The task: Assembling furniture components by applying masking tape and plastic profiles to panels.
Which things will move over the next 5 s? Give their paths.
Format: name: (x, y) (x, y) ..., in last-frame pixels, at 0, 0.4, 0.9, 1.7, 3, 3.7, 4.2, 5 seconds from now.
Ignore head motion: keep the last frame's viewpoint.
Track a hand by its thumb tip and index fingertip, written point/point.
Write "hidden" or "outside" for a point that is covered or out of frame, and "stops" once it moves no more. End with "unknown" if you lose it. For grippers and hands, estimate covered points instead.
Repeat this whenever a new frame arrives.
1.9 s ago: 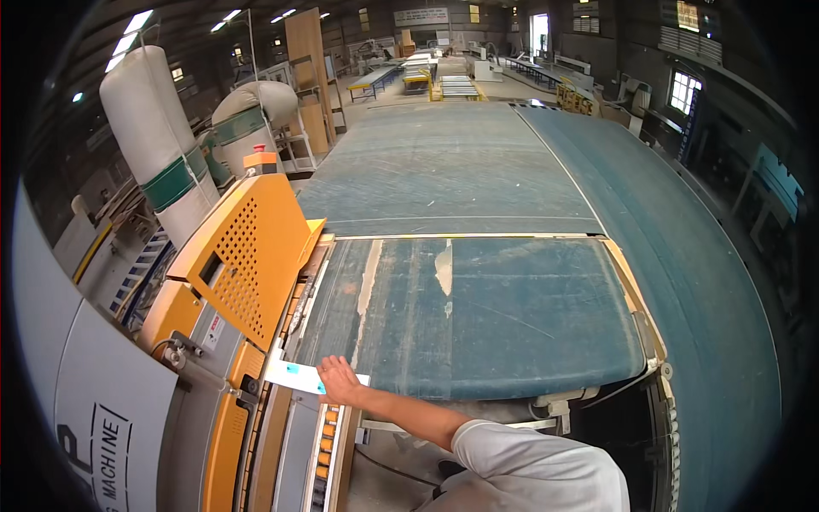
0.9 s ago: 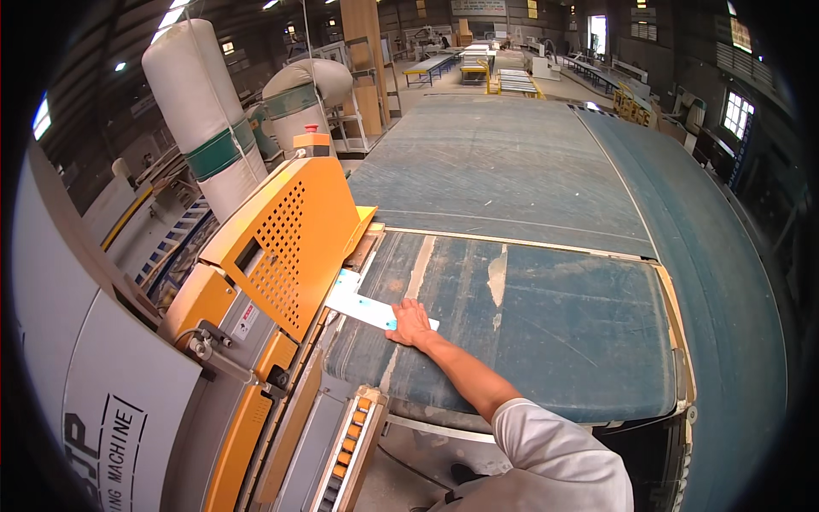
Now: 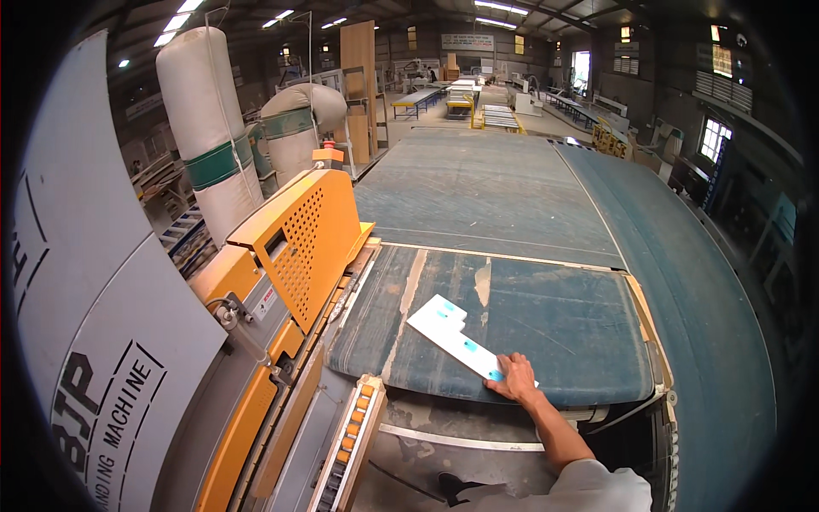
left hand: outside (336, 501)/(331, 500) (343, 503)/(334, 500) (356, 500)/(353, 500) unknown
right hand: (486, 383)/(498, 360) (489, 387)/(507, 365) (470, 376)/(488, 353) (469, 374)/(484, 355) outside unknown

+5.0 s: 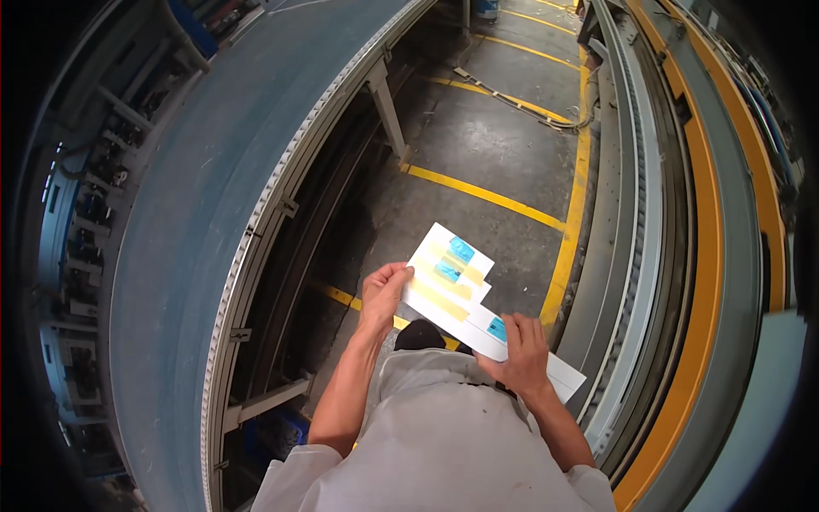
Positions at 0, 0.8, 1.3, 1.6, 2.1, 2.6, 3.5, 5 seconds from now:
white stepped panel bundle with tape and blue labels: (476, 320) (506, 91) (522, 42) (523, 24) (528, 2) outside outside outside
left hand: (408, 271)/(412, 272) (459, 64)/(463, 73) (484, 26)/(486, 30) (485, 13)/(484, 15) outside outside outside outside
right hand: (483, 351)/(504, 320) (512, 111)/(523, 89) (530, 53)/(536, 39) (530, 34)/(535, 23) (531, 8)/(539, 3) outside outside outside

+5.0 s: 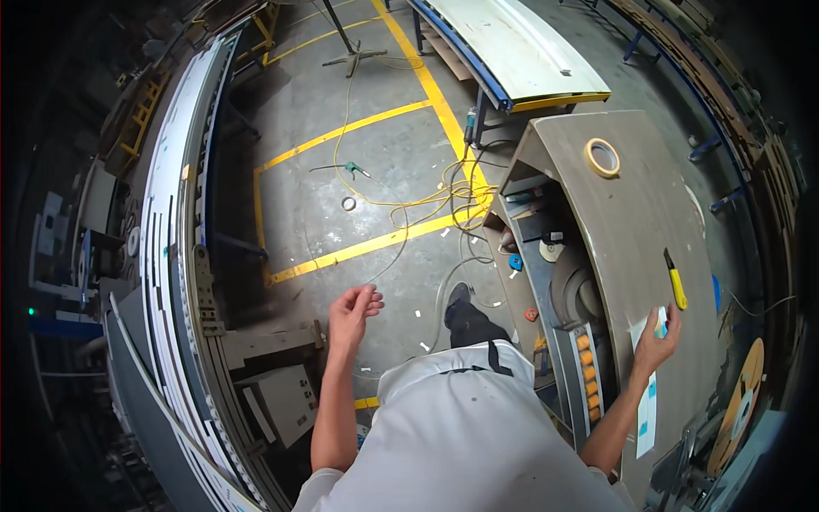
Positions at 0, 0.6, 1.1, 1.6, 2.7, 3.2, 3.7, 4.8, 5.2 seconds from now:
white stepped panel bundle with tape and blue labels: (648, 378) (653, 360) (653, 360) (653, 360) (653, 360) (653, 360) (653, 360) hidden hidden
left hand: (368, 288)/(376, 289) (399, 146)/(403, 154) (433, 61)/(432, 69) (546, 70)/(543, 78) (679, 103)/(675, 106) (721, 159)/(717, 160) (740, 210)/(737, 210) (750, 350)/(749, 346) (737, 386)/(738, 381)
right hand: (656, 310)/(671, 303) (577, 167)/(587, 160) (564, 176)/(571, 176) (548, 190)/(550, 190) (678, 161)/(678, 161) (716, 211)/(715, 211) (749, 247)/(748, 249) (759, 375)/(757, 376) (744, 419)/(741, 420)

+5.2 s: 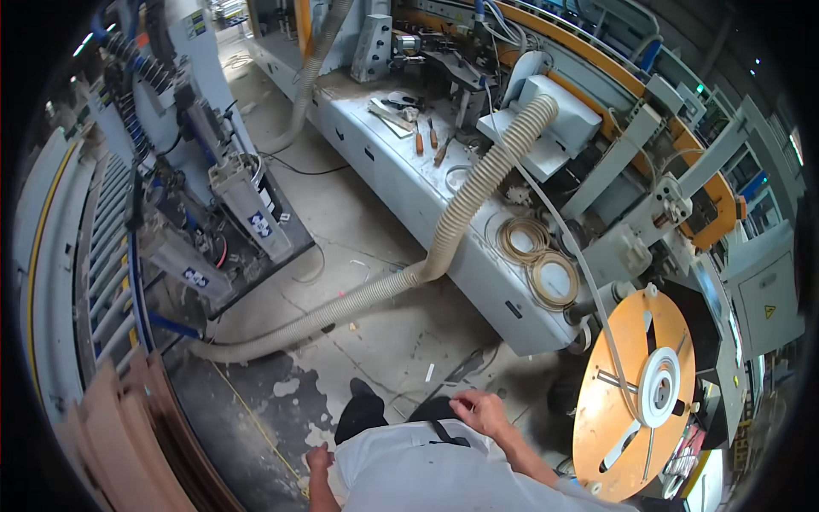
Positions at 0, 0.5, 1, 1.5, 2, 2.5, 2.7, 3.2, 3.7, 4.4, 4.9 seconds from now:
left hand: (323, 440)/(327, 450) (285, 323)/(287, 332) (313, 276)/(312, 280) (335, 178)/(334, 183) (327, 183)/(326, 187) (335, 179)/(334, 184) (334, 179)/(332, 184) (334, 174)/(332, 178) (336, 174)/(334, 179) (336, 171)/(333, 175) (348, 166)/(344, 171)
right hand: (454, 404)/(456, 399) (433, 309)/(437, 308) (453, 226)/(457, 229) (411, 160)/(414, 164) (408, 153)/(412, 158) (404, 157)/(411, 163) (395, 157)/(403, 165) (389, 157)/(396, 165) (389, 162)/(395, 169) (381, 165)/(387, 174) (350, 236)/(350, 245)

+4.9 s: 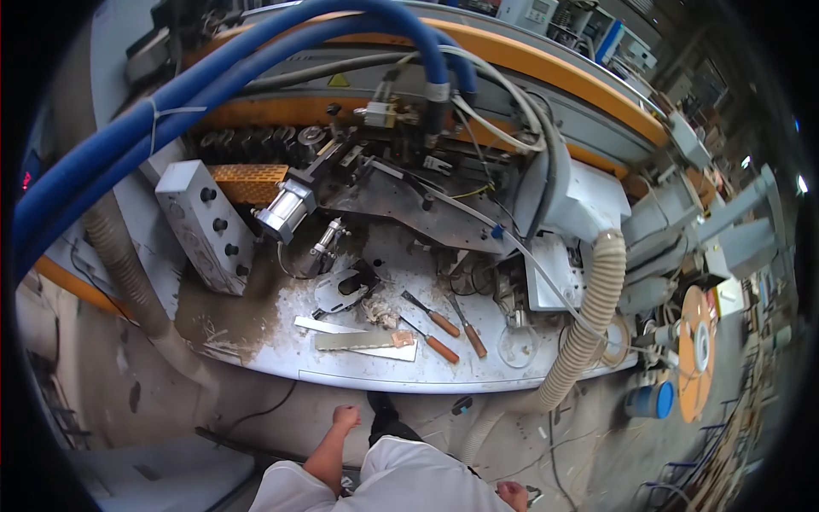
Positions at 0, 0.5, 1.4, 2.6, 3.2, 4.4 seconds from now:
left hand: (358, 404)/(358, 410) (422, 415)/(415, 422) (571, 441)/(565, 442) (644, 433)/(638, 432) (682, 397)/(678, 399) (719, 329)/(717, 330)
right hand: (497, 482)/(499, 482) outside outside (671, 474)/(668, 476) (692, 455)/(690, 457) (724, 370)/(722, 371)

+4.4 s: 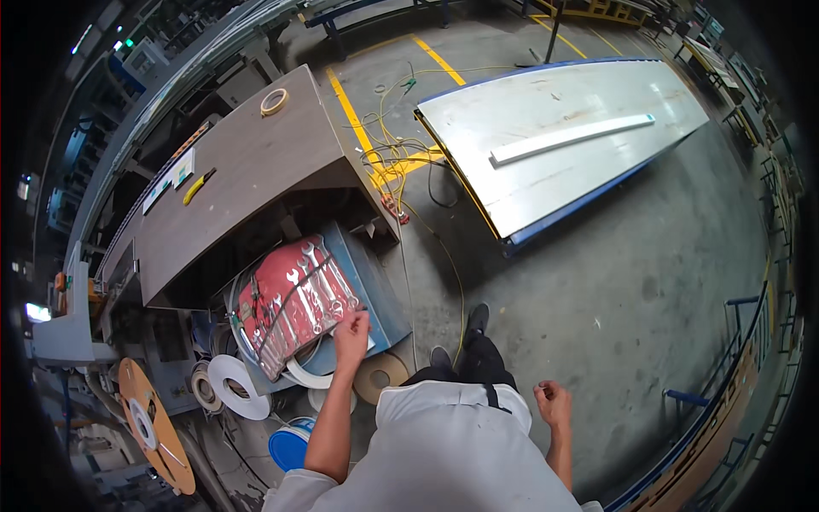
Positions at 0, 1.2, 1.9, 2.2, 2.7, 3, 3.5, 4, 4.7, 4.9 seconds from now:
white stepped panel bundle with tape and blue labels: (170, 180) (170, 180) (170, 180) (170, 180) (170, 180) (170, 180) (170, 180) (181, 196) (238, 158) (233, 154)
yellow utility knife: (197, 187) (197, 187) (197, 187) (197, 187) (202, 208) (182, 163) (175, 132) (177, 145) (200, 166) (194, 165)
left hand: (365, 315)/(367, 316) (271, 152)/(268, 157) (252, 186)/(247, 197) (242, 193)/(245, 207) (220, 218)/(226, 227) (203, 170)/(203, 174) (180, 126)/(168, 138) (204, 168)/(196, 201) (233, 141)/(260, 125) (235, 125)/(253, 124)
right hand: (537, 389)/(542, 387) (402, 87)/(404, 85) (392, 43)/(392, 43) (335, 45)/(333, 45) (276, 65)/(277, 66) (235, 89)/(236, 90) (186, 134)/(182, 144) (182, 141)/(179, 147) (209, 168)/(203, 180) (205, 174)/(198, 181)

